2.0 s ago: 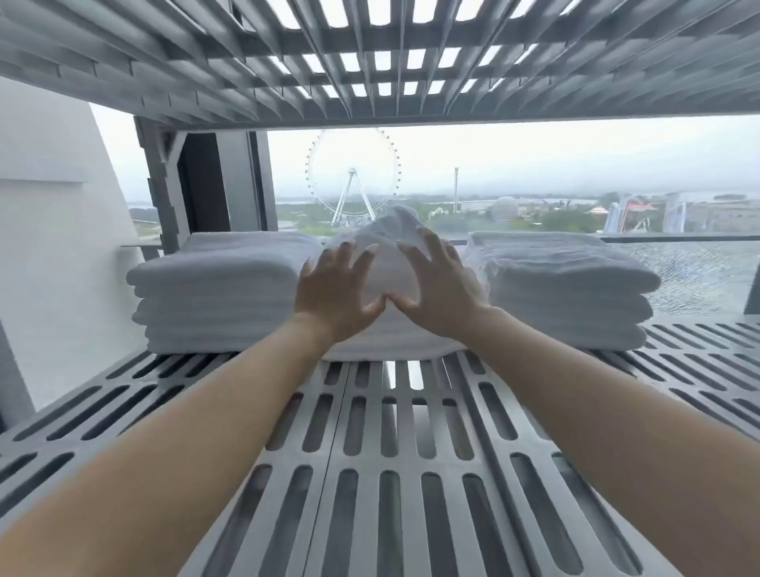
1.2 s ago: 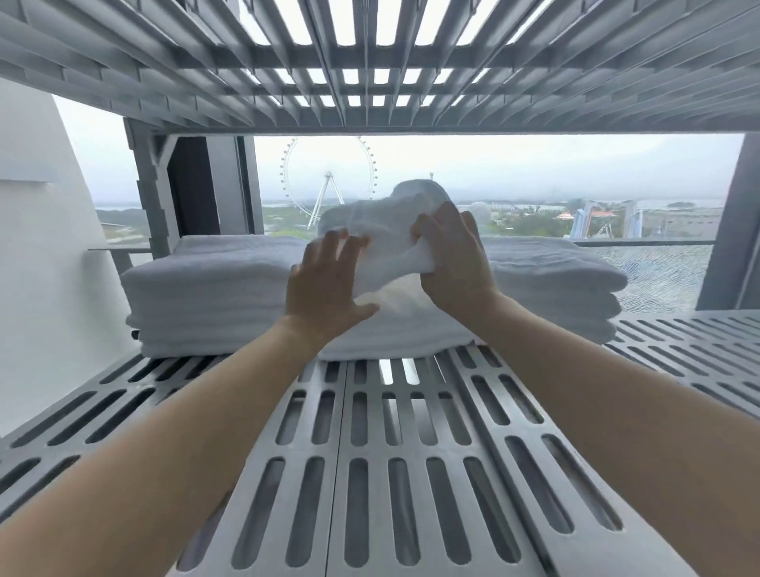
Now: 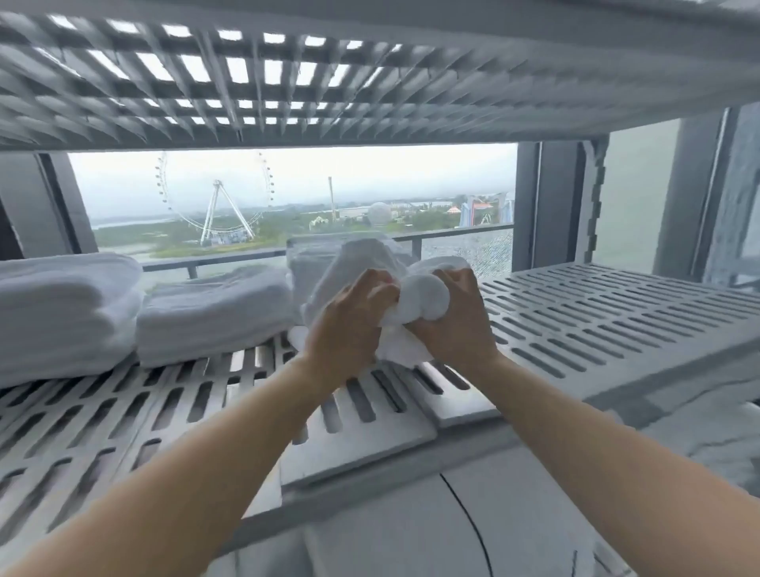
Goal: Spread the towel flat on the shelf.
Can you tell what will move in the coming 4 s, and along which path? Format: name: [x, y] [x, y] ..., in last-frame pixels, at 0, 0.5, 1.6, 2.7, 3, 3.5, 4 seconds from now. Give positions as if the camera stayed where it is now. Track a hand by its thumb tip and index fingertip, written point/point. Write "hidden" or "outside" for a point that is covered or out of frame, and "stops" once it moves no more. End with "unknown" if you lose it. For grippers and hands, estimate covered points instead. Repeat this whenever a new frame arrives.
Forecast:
white towel: [386, 295] [529, 309] [594, 274] [587, 264] [587, 267] [596, 266] [581, 278]
left hand: [374, 318]/[394, 298] [538, 344]/[556, 302] [594, 270]/[600, 251] [591, 283]/[597, 265] [578, 296]/[583, 264] [579, 263]/[590, 253] [541, 274]/[543, 256]
right hand: [397, 317]/[420, 294] [575, 326]/[578, 310] [624, 285]/[618, 261] [612, 280]/[613, 248] [610, 294]/[596, 264] [614, 271]/[604, 258] [612, 273]/[603, 260]

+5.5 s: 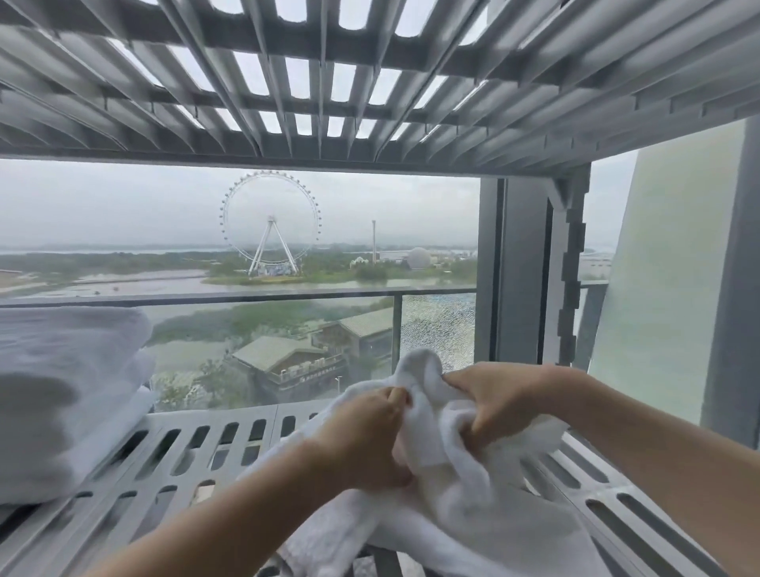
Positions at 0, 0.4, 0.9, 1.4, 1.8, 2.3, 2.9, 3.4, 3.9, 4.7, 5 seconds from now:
white towel: [427, 470] [412, 469] [408, 475] [426, 469] [420, 494] [416, 500] [431, 520] [431, 509] [426, 513] [416, 507] [418, 532]
left hand: [413, 460]/[408, 403] [373, 430]/[395, 385] [406, 473]/[399, 386] [371, 433]/[402, 390] [372, 415]/[391, 402] [355, 410]/[363, 408] [391, 453]/[390, 443] [350, 434]/[374, 414] [346, 427]/[363, 421] [360, 424]/[370, 421] [353, 447]/[369, 438]
right hand: [462, 452]/[446, 415] [438, 442]/[442, 401] [457, 494]/[415, 444] [465, 426]/[452, 407] [460, 409]/[438, 356] [463, 433]/[433, 398] [468, 467]/[494, 449] [456, 418]/[442, 403] [473, 413]/[461, 420] [432, 405]/[420, 386] [442, 440]/[410, 433]

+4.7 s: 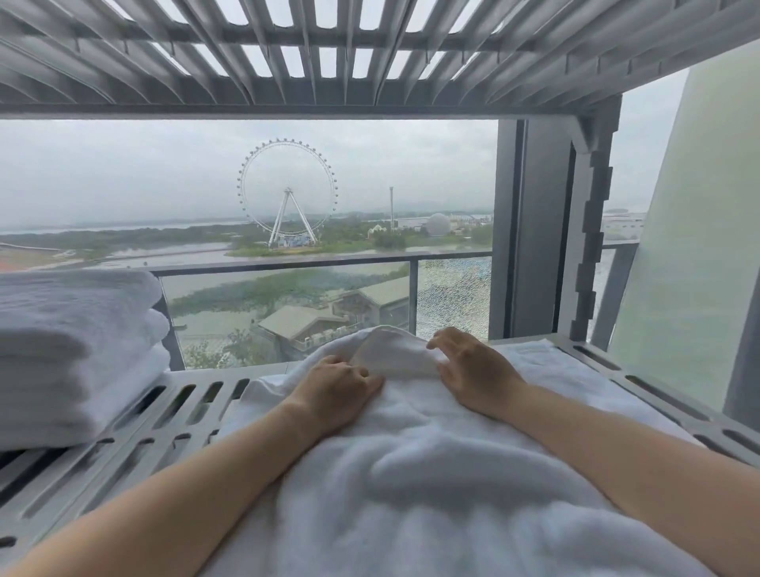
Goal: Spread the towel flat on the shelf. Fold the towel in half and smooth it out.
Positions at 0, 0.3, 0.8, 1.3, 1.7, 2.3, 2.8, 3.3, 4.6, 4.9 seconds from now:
white towel: [422, 458] [422, 480] [419, 444] [422, 467] [430, 503] outside outside outside outside outside
left hand: [366, 380]/[377, 377] [357, 401]/[374, 393] [384, 367]/[388, 362] [382, 380]/[403, 377] [354, 396]/[344, 375] [450, 485]/[437, 481] outside outside outside outside
right hand: [439, 361]/[427, 343] [447, 394]/[415, 388] [403, 364]/[400, 359] [421, 362]/[417, 357] [436, 413]/[430, 393] [482, 472]/[466, 461] outside outside outside outside

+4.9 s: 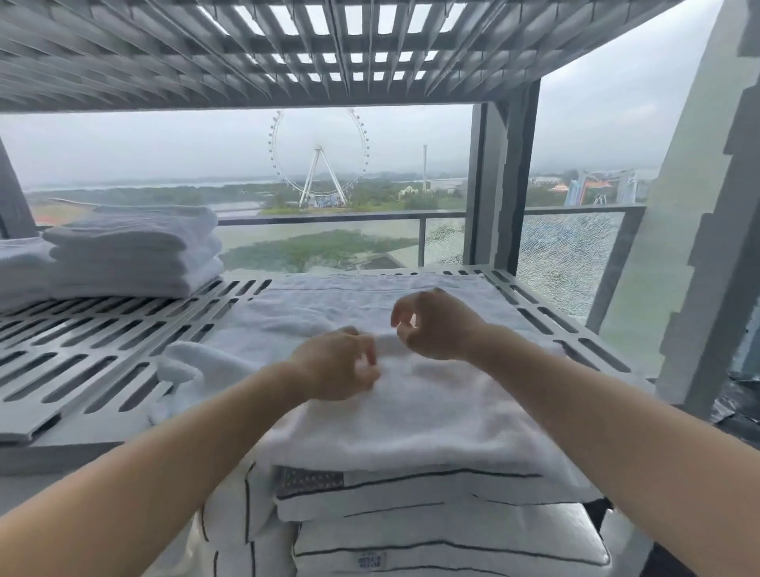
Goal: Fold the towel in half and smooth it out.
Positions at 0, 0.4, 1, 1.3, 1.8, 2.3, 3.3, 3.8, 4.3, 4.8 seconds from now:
white towel: [386, 369] [373, 374] [391, 357] [410, 346] [409, 329] [408, 321] [399, 318] [397, 316] [397, 312] [394, 311]
left hand: [381, 367]/[377, 360] [363, 319]/[365, 308] [397, 311]/[397, 295] [409, 308]/[408, 291] [417, 304]/[403, 287] [402, 300]/[401, 282] [375, 271]/[367, 274] [376, 272]/[370, 273] [378, 269]/[372, 271] [380, 264]/[370, 265]
right hand: [402, 320]/[390, 326] [384, 324]/[386, 306] [398, 302]/[406, 289] [408, 305]/[412, 291] [414, 291]/[410, 278] [419, 291]/[419, 277] [403, 270]/[409, 269] [394, 268]/[397, 268] [396, 260]/[399, 261] [396, 265]/[400, 267]

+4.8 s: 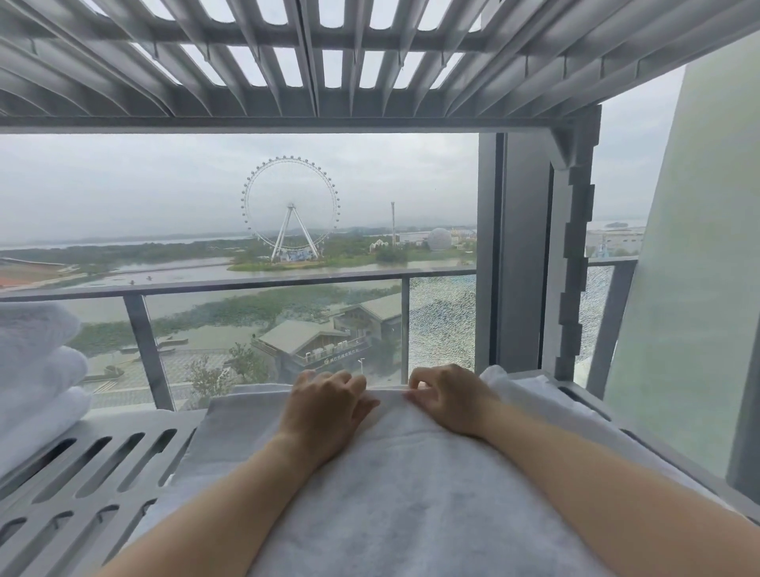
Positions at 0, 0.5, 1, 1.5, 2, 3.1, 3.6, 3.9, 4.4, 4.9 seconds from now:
white towel: [410, 488] [412, 490] [413, 491] [415, 497] [425, 505] [437, 519] [436, 516] [439, 516] [441, 517] [452, 529]
left hand: [378, 394]/[359, 393] [370, 407]/[355, 392] [370, 407]/[355, 403] [388, 398]/[362, 404] [444, 400]/[432, 400] [434, 402]/[429, 398] [441, 406]/[451, 394] [445, 407]/[452, 395] [445, 416]/[443, 399] [443, 425]/[440, 408]
right hand: [405, 390]/[411, 391] [400, 393]/[415, 392] [403, 385]/[420, 386] [410, 398]/[434, 394] [439, 402]/[459, 401] [462, 405]/[492, 399] [511, 392]/[494, 359] [498, 399]/[458, 372] [492, 402]/[497, 408] [545, 405]/[518, 403]

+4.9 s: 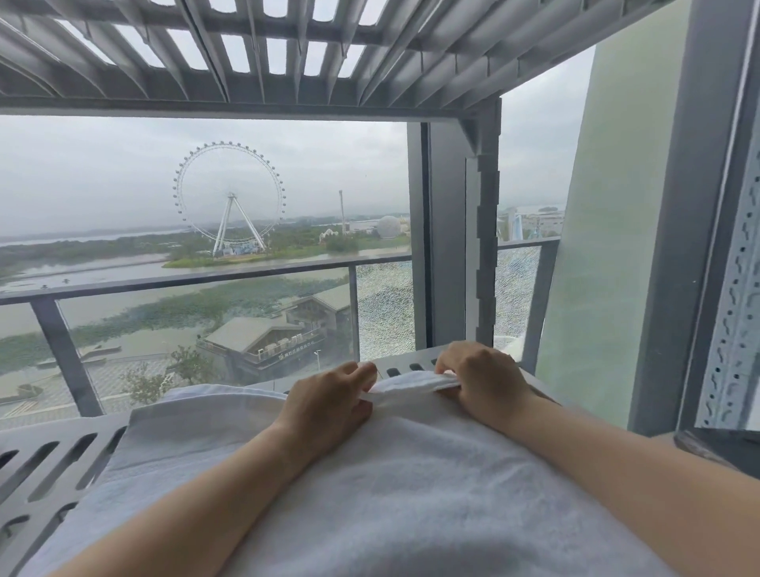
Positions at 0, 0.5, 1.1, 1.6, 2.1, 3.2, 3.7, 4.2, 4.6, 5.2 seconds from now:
white towel: [380, 488] [377, 489] [348, 498] [346, 518] [349, 548] [377, 513] [380, 498] [363, 503] [336, 502] [339, 492]
left hand: [370, 397]/[367, 382] [367, 403]/[353, 374] [285, 391]/[279, 377] [284, 398]/[271, 387] [256, 401]/[253, 383] [299, 404]/[295, 393] [321, 388]/[306, 407] [320, 422]/[315, 392] [229, 399]/[219, 395] [181, 409]/[185, 392]
right hand: [460, 369]/[438, 370] [431, 374]/[448, 374] [426, 363]/[414, 371] [427, 358]/[421, 361] [451, 351]/[452, 354] [435, 392]/[453, 386] [409, 356]/[408, 353] [365, 412]/[366, 383] [333, 388]/[334, 369] [325, 379]/[334, 374]

